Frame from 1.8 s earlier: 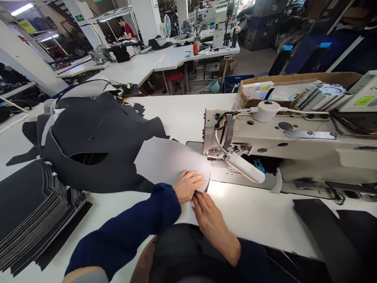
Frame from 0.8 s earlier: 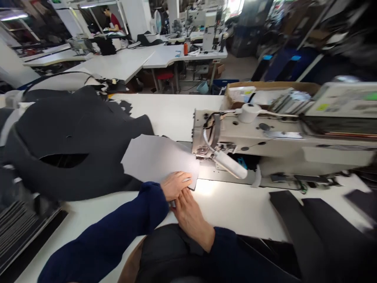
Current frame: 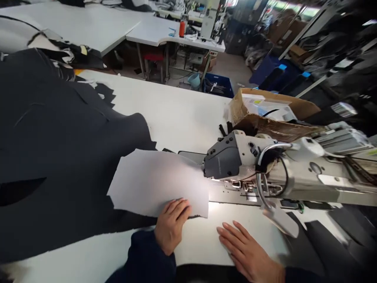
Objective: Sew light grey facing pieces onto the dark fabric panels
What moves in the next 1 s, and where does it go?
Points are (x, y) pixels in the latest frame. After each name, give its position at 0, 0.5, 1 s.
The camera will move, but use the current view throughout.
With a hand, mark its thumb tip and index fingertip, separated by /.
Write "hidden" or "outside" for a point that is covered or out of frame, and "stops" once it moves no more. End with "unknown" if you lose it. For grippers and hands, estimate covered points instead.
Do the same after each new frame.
large dark fabric panel: (53, 157) (3, 186) (16, 184)
left hand: (182, 215)/(193, 209) (184, 214)/(193, 205) (192, 217)/(201, 210)
right hand: (233, 257)/(219, 241) (204, 253)/(197, 236) (175, 246)/(182, 222)

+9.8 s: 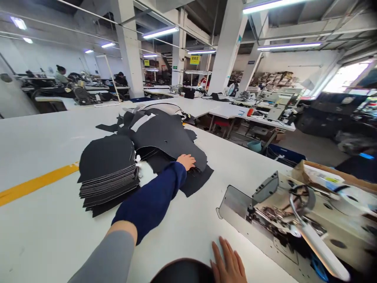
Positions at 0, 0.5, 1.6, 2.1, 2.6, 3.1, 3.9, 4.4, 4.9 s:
large dark fabric panel: (167, 140) (173, 163) (181, 174) (176, 160) (175, 157) (172, 154) (173, 151) (175, 151) (176, 154)
light grey facing piece: hidden hidden hidden (208, 216) (207, 214) (208, 201) (211, 199) (211, 199) (216, 202)
left hand: (195, 165)/(196, 163) (189, 216)/(191, 211) unknown
right hand: (214, 262)/(213, 243) (197, 233)/(197, 216) (221, 256)/(213, 239) outside/(224, 282) outside/(221, 278) (235, 265)/(226, 257) (242, 259)/(229, 250) (242, 260)/(230, 252) (229, 260)/(225, 246)

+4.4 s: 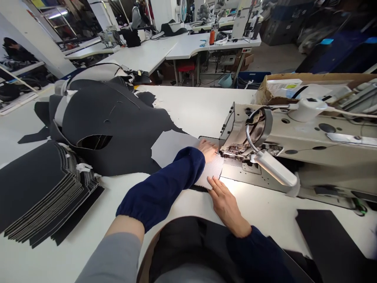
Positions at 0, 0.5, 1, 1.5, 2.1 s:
light grey facing piece: (184, 158) (187, 159) (188, 156) (189, 152) (191, 143)
right hand: (219, 195)/(209, 193) (207, 202)/(203, 192) (193, 196)/(197, 185) (196, 185)/(199, 178) (205, 172)/(204, 166)

